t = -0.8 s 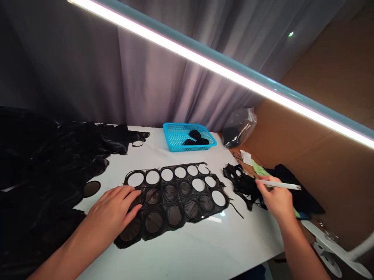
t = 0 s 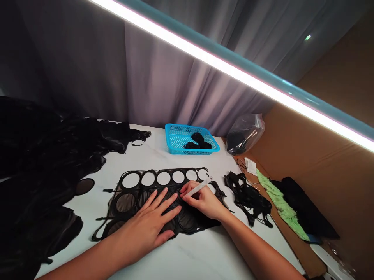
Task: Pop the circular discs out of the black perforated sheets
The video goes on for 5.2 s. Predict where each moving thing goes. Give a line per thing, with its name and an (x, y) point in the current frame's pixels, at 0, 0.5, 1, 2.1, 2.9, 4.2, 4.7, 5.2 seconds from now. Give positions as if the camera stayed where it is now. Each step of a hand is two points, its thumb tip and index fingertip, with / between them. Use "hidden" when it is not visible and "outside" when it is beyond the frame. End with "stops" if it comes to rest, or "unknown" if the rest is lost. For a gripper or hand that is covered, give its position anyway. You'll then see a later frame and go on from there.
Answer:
slim metal tweezers: (198, 187) (195, 203) (188, 185) (181, 194) (163, 194) (158, 181) (138, 199) (137, 200)
stack of black discs: (181, 198) (178, 198) (172, 191) (161, 200) (143, 201) (140, 185) (113, 207) (112, 208)
left hand: (171, 232)/(183, 210) (169, 231)/(182, 208) (156, 238)/(168, 208) (151, 240)/(165, 212) (132, 249)/(145, 212) (121, 252)/(128, 213) (106, 257)/(116, 224) (106, 255)/(117, 225)
right hand: (183, 198)/(189, 200) (182, 205)/(181, 209) (176, 189)/(176, 194) (165, 205)/(171, 207) (148, 201)/(147, 206) (146, 180)/(144, 184) (119, 216)/(125, 218) (119, 216)/(125, 218)

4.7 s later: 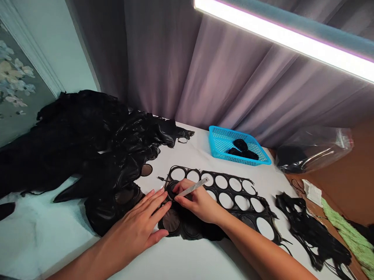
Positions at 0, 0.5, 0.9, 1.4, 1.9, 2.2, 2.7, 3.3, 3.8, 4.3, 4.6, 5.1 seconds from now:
slim metal tweezers: (192, 188) (191, 188) (190, 200) (197, 217) (192, 217) (204, 213) (223, 208) (215, 220) (248, 189) (239, 223) (239, 223) (252, 212)
stack of black discs: (172, 189) (172, 189) (176, 186) (171, 214) (168, 216) (168, 215) (196, 203) (191, 215) (219, 184) (213, 213) (213, 213) (226, 199)
left hand: (165, 228)/(173, 204) (164, 226)/(173, 205) (164, 222)/(172, 204) (157, 248)/(171, 231) (158, 255)/(170, 234) (157, 255)/(169, 235) (165, 251)/(176, 238) (181, 255)/(191, 234) (179, 250)/(192, 233) (206, 255)/(213, 232) (205, 253)/(212, 231) (202, 250)/(212, 230)
right hand: (177, 198)/(182, 202) (176, 198)/(182, 201) (183, 188)/(181, 192) (180, 214)/(175, 217) (173, 228)/(175, 232) (170, 238)/(169, 242) (205, 204)/(202, 208) (196, 226)/(196, 231) (227, 185)/(224, 189) (218, 225)/(218, 228) (218, 225)/(223, 233) (236, 200)/(231, 204)

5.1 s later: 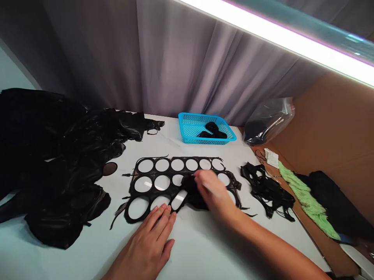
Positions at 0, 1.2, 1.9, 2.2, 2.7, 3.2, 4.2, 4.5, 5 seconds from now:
slim metal tweezers: (212, 189) (217, 201) (235, 197) (235, 196) (235, 197) (251, 179) (287, 172) (293, 170) (253, 181)
black perforated sheet: (184, 187) (184, 187) (184, 187) (184, 187) (184, 187) (184, 187) (184, 177) (185, 172) (190, 172)
stack of black discs: (189, 183) (195, 193) (212, 189) (212, 188) (212, 188) (221, 178) (256, 165) (256, 165) hidden
loose black mesh disc: hidden (208, 165) (208, 165) (208, 165) (208, 165) (208, 165) (214, 156) (221, 156) hidden
left hand: (169, 234)/(178, 214) (193, 231)/(197, 209) (204, 223)/(212, 205) (206, 224)/(211, 205) (205, 224)/(211, 207) (199, 220)/(210, 205) (212, 157)/(211, 157) (227, 153)/(224, 148) (229, 176)/(228, 178)
right hand: (198, 182)/(195, 187) (199, 205)/(202, 211) (218, 197)/(217, 201) (216, 200)/(221, 207) (217, 199)/(220, 205) (233, 176)/(229, 179) (261, 160)/(258, 167) (267, 159)/(265, 167) (240, 194)/(246, 196)

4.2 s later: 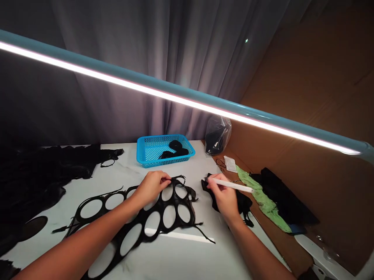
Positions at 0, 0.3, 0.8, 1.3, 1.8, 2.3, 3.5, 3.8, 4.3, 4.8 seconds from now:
slim metal tweezers: (231, 185) (237, 181) (208, 202) (223, 202) (220, 228) (218, 233) (205, 201) (204, 227) (214, 167) (194, 186)
black perforated sheet: (143, 215) (144, 208) (142, 210) (144, 221) stops
bunch of thin black rings: hidden hidden hidden hidden hidden hidden (188, 209) (187, 210) (195, 174) (171, 210)
left hand: (171, 183)/(172, 183) (185, 176)/(184, 170) (185, 203)/(185, 204) (176, 252)/(176, 255) (181, 264)/(196, 235) (182, 266)/(196, 238) (183, 255)/(194, 230) (183, 256)/(194, 228) (182, 234)/(186, 203) (178, 219)/(184, 204)
right hand: (210, 178)/(210, 185) (215, 176)/(217, 183) (197, 221)/(202, 222) (213, 220)/(216, 225) (200, 232)/(204, 237) (200, 235)/(202, 242) (191, 207)/(194, 212) (189, 217)/(187, 219) (198, 174)/(204, 178) (179, 193)/(189, 195)

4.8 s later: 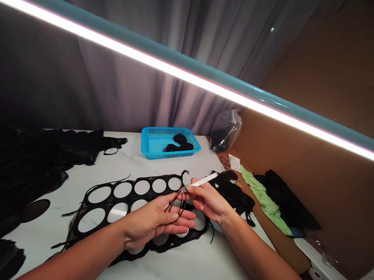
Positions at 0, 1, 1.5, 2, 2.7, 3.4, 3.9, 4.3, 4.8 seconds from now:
slim metal tweezers: (202, 181) (197, 197) (204, 181) (190, 182) (183, 204) (202, 188) (193, 205) (201, 190) (219, 200)
bunch of thin black rings: (177, 204) (179, 209) (187, 191) (176, 183) (173, 187) (182, 201) (179, 201) (189, 183) (195, 205)
left hand: (186, 214)/(190, 198) (182, 216)/(185, 208) (182, 216)/(183, 197) (167, 224)/(176, 203) (166, 226)/(175, 204) (164, 236)/(174, 212) (163, 240)/(176, 214) (164, 238)/(175, 214) (165, 259)/(179, 241)
right hand: (187, 187)/(195, 190) (191, 209)/(194, 209) (195, 185)/(202, 190) (176, 187)/(178, 189) (176, 193)/(175, 196) (183, 196)/(190, 198) (178, 207)/(183, 213) (194, 184)/(197, 190) (194, 205)/(201, 211)

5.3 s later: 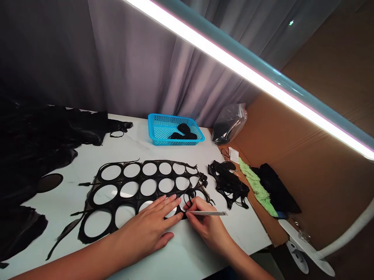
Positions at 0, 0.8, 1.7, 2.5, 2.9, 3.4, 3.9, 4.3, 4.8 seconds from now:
slim metal tweezers: (208, 213) (211, 181) (186, 239) (183, 187) (177, 208) (191, 154) (179, 167) (173, 189) (197, 149)
bunch of thin black rings: (189, 200) (188, 185) (167, 208) (167, 186) (164, 191) (173, 162) (164, 170) (162, 171) (177, 157)
left hand: (169, 231)/(185, 216) (158, 240)/(176, 218) (149, 249)/(168, 223) (154, 223)/(165, 199) (154, 222)/(165, 199) (156, 202)/(161, 183) (155, 201)/(162, 181) (155, 200)/(162, 181) (151, 197)/(155, 178)
right hand: (188, 211)/(193, 218) (190, 186)/(196, 192) (179, 209)/(175, 216) (168, 193)/(174, 197) (168, 195)/(168, 201) (174, 159)/(180, 163) (164, 174)/(169, 177) (164, 180)/(164, 184) (179, 151)/(186, 155)

